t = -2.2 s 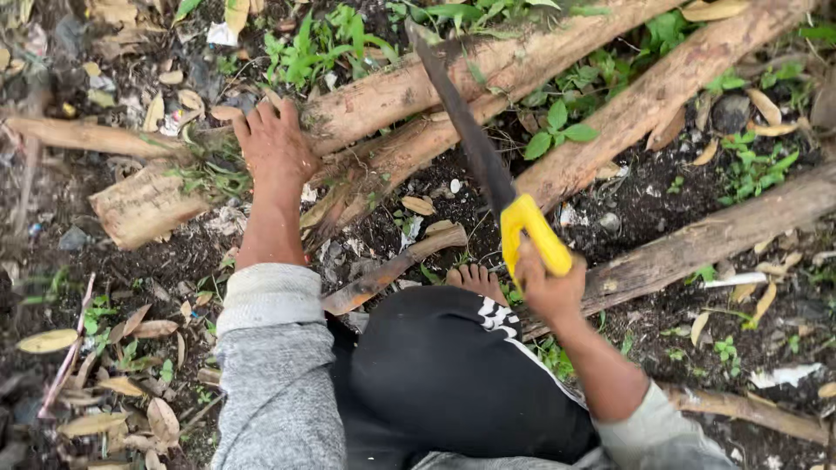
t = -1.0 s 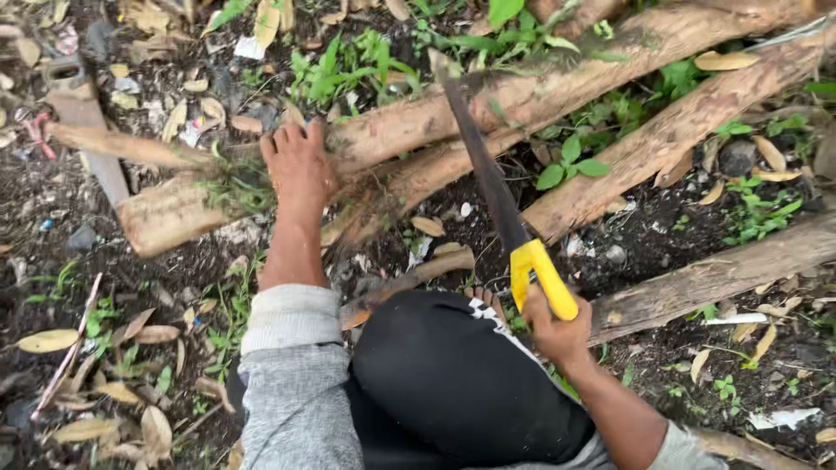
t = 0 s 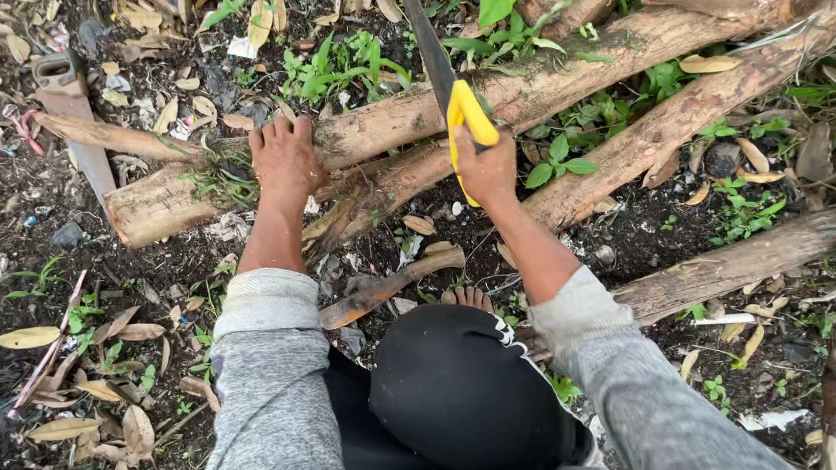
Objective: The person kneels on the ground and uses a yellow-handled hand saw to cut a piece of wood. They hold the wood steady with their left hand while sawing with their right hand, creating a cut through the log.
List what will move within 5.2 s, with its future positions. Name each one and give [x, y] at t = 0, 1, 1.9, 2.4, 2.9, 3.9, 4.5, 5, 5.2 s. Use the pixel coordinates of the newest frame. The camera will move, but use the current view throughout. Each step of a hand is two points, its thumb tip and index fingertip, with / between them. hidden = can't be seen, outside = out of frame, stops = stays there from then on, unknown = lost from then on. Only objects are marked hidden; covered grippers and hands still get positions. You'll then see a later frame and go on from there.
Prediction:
yellow-handled hand saw: [447, 86] [486, 186] [489, 204] [461, 145] [441, 93] [434, 85] [481, 189] [487, 192] [430, 70]
long log with a side branch: [425, 111] [435, 102] [437, 96] [422, 96] [421, 97] [419, 105] [426, 98] [431, 96] [415, 100]
left hand: [326, 169]/[303, 117] [332, 186]/[291, 98] [308, 186]/[265, 108] [265, 139]/[260, 93] [256, 142]/[261, 97] [371, 162]/[322, 93] [355, 152]/[326, 99] [355, 157]/[325, 102] [365, 163]/[327, 104]
right hand: [467, 157]/[476, 163] [496, 230]/[504, 203] [488, 231]/[495, 208] [472, 188]/[478, 174] [468, 167]/[475, 165] [459, 161]/[478, 160] [494, 224]/[497, 213] [496, 223]/[503, 216] [460, 153]/[479, 162]

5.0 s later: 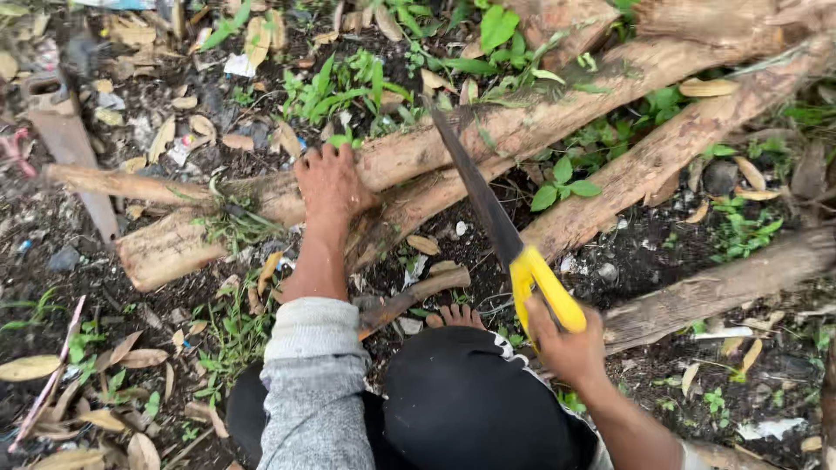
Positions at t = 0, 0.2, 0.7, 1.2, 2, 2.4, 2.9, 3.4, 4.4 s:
yellow-handled hand saw: [503, 236] [446, 118] [454, 139] [445, 117] [500, 224] [465, 161] [494, 224] [498, 239] [461, 155]
right hand: [513, 269]/[519, 259] [476, 198]/[495, 203] [477, 201]/[496, 202] [457, 159]/[464, 156] [518, 274]/[526, 252] [486, 227]/[490, 227] [505, 262]/[512, 245] [512, 280]/[513, 267] [499, 229]/[496, 222]

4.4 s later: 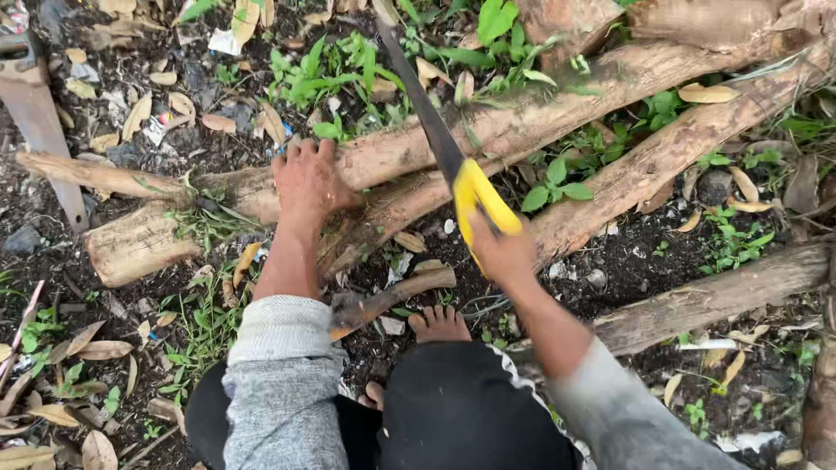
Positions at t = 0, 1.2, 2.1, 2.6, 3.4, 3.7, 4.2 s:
yellow-handled hand saw: [448, 153] [468, 246] [475, 245] [461, 210] [453, 194] [420, 125] [421, 118]
left hand: [361, 199]/[328, 148] [336, 143]/[314, 162] [331, 143]/[308, 161] [345, 169]/[317, 147] [324, 192]/[317, 145] stops
right hand: [483, 231]/[481, 224] [472, 283]/[474, 268] [474, 270]/[479, 263] [471, 254]/[487, 239] [461, 233]/[460, 238] [442, 199]/[465, 201] [440, 188]/[464, 186]

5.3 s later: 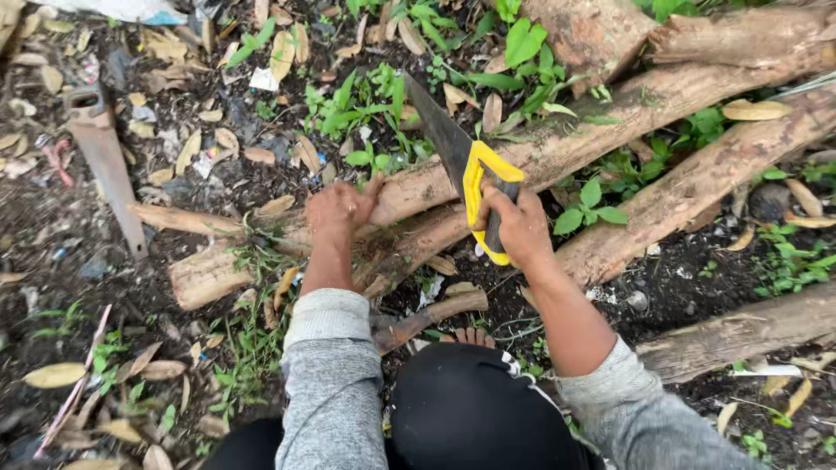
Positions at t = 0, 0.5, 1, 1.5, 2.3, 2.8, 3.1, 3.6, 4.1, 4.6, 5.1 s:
yellow-handled hand saw: [461, 157] [489, 255] [497, 259] [515, 291] [463, 165] [465, 165] [477, 190] [464, 170] [458, 150] [454, 144] [466, 177]
left hand: [382, 178]/[353, 212] [390, 177]/[358, 204] [390, 176]/[361, 214] [386, 176]/[358, 204] [387, 177]/[355, 216] [386, 174]/[358, 210] [385, 173]/[359, 205] [385, 174]/[358, 207] [386, 177]/[356, 214] [383, 178]/[354, 210] [381, 180]/[361, 192]
right hand: [488, 189]/[481, 206] [507, 320]/[515, 313] [513, 313]/[529, 298] [523, 326]/[529, 313] [489, 249]/[504, 246] [482, 232]/[489, 223] [500, 260]/[504, 256] [487, 251]/[498, 247] [484, 234]/[501, 231] [478, 229]/[489, 228] [486, 264]/[492, 258]

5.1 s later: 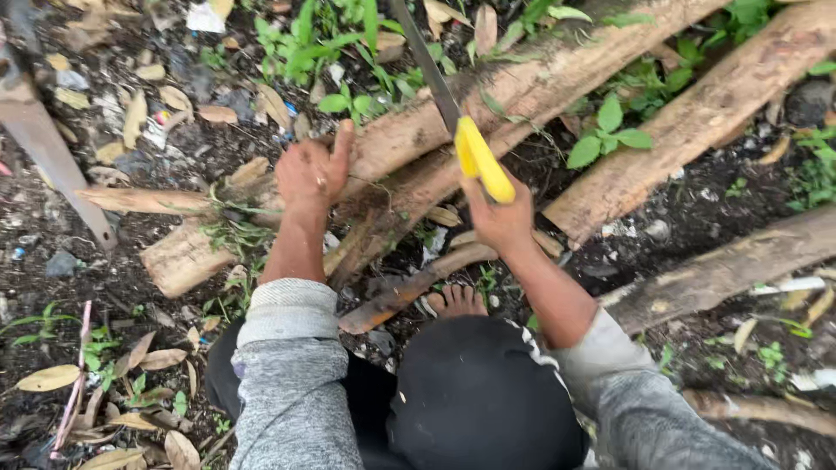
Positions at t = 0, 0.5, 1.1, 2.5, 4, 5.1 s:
yellow-handled hand saw: [449, 112] [473, 152] [524, 238] [529, 253] [465, 144] [488, 167]
left hand: [351, 127]/[331, 144] [348, 124]/[327, 170] [351, 116]/[333, 144] stops
right hand: [481, 210]/[486, 203] [493, 228]/[498, 226] [527, 279]/[531, 263] [565, 292]/[553, 282] [492, 224]/[500, 214] [515, 232]/[522, 231]

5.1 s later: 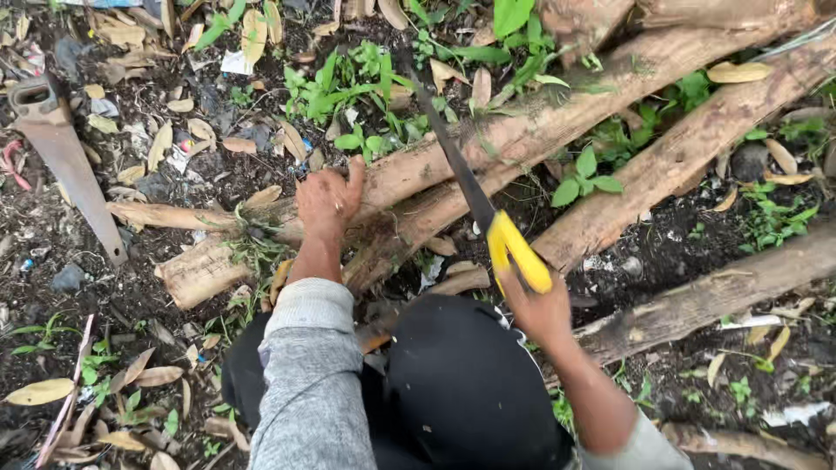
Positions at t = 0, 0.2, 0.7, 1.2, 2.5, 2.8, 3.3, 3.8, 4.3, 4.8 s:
yellow-handled hand saw: [479, 204] [473, 182] [465, 174] [460, 167] [499, 253] [465, 191] [484, 239] [481, 248] [494, 270] [501, 252]
long log with a side branch: [449, 155] [451, 156] [452, 157] [446, 155] [444, 154] [441, 157] [441, 152] [433, 159] [438, 154] [445, 155]
right hand: [502, 260]/[508, 260] [496, 237]/[514, 229] [485, 234]/[494, 230] [482, 237]/[493, 231] [503, 293]/[510, 280] [483, 263]/[491, 249] [498, 291]/[504, 281] [483, 290]/[488, 278] [501, 304]/[504, 289] [509, 295]/[512, 277]

